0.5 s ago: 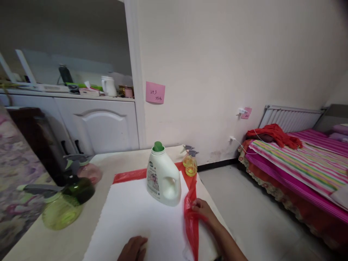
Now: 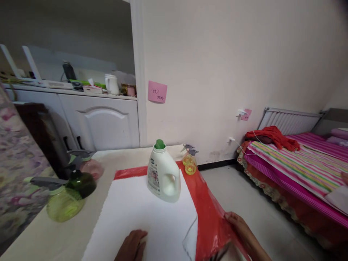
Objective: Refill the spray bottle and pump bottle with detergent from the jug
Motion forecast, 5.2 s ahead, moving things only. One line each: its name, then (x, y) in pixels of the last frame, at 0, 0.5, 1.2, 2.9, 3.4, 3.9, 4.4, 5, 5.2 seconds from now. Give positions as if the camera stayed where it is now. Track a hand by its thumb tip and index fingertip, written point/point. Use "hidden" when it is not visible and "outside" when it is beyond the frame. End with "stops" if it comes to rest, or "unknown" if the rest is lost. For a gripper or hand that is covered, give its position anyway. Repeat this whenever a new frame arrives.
translucent green spray bottle: (65, 204) (65, 204) (65, 204) (65, 204) (54, 210) (126, 244) (152, 248) (156, 248) (156, 248)
gray and green trigger spray head: (48, 183) (48, 183) (48, 183) (48, 183) (40, 192) (111, 214) (148, 218) stops
red plastic sheet: (209, 215) (210, 216) (207, 209) (204, 205) stops
right hand: (225, 214)/(226, 221) (236, 221)/(235, 212) (226, 242)/(216, 243) (146, 260)/(152, 235) unknown

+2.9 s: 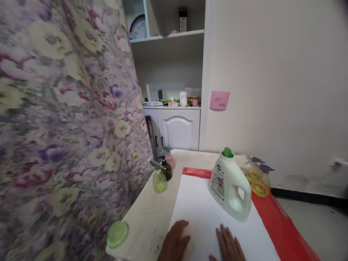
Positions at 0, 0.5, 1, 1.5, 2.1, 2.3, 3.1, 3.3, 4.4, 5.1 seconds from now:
translucent green spray bottle: (159, 182) (158, 178) (200, 226) (224, 245) (229, 248) (229, 248) (234, 247) (234, 249) (233, 251) (227, 248)
gray and green trigger spray head: (156, 165) (154, 164) (192, 196) (223, 214) (225, 217) (226, 215) (228, 217) (231, 220) (229, 216) (211, 201)
left hand: (185, 236)/(186, 224) (163, 178)/(154, 173) (202, 226)/(192, 207) (222, 239)/(215, 215) (232, 228)/(226, 222) (230, 227)/(226, 220) (233, 227)/(223, 213) (233, 229)/(228, 216) (236, 231)/(228, 214) (221, 214)/(215, 201)

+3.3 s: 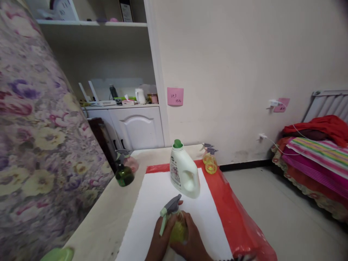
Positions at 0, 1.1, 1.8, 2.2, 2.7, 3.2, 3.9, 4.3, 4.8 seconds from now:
translucent green spray bottle: (178, 229) (176, 231) (175, 230) (174, 230) (173, 232) (172, 230) (158, 217) stops
gray and green trigger spray head: (171, 206) (171, 203) (148, 196) (127, 191) (139, 217) (139, 214) (136, 209) stops
left hand: (174, 213)/(176, 203) (176, 214)/(174, 202) (158, 204)/(156, 195) (132, 199)/(131, 189) (129, 226)/(137, 210) (130, 225)/(136, 215) (131, 221)/(133, 209) unknown
right hand: (175, 246)/(178, 214) (175, 247)/(178, 213) (174, 247)/(179, 214) (176, 248)/(179, 215) (175, 255)/(179, 214) (177, 248)/(177, 215) (168, 240)/(175, 207) (193, 185)/(198, 177) (184, 172)/(189, 181)

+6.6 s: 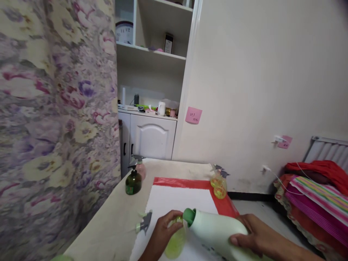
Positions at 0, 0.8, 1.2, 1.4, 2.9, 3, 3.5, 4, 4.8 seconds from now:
pale green detergent jug: (223, 236) (228, 229) (227, 228) (227, 228) (229, 225) stops
right hand: (231, 241)/(233, 241) (229, 237)/(235, 232) (229, 236)/(232, 230) (228, 235)/(233, 230) (226, 233)/(231, 223) stops

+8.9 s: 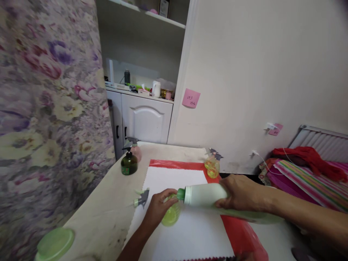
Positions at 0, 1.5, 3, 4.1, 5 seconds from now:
pale green detergent jug: (219, 199) (220, 199) (220, 200) (221, 206) (206, 171)
right hand: (218, 205)/(225, 197) (219, 205)/(224, 197) (219, 205)/(226, 199) (219, 210)/(225, 205) (215, 166)/(218, 177)

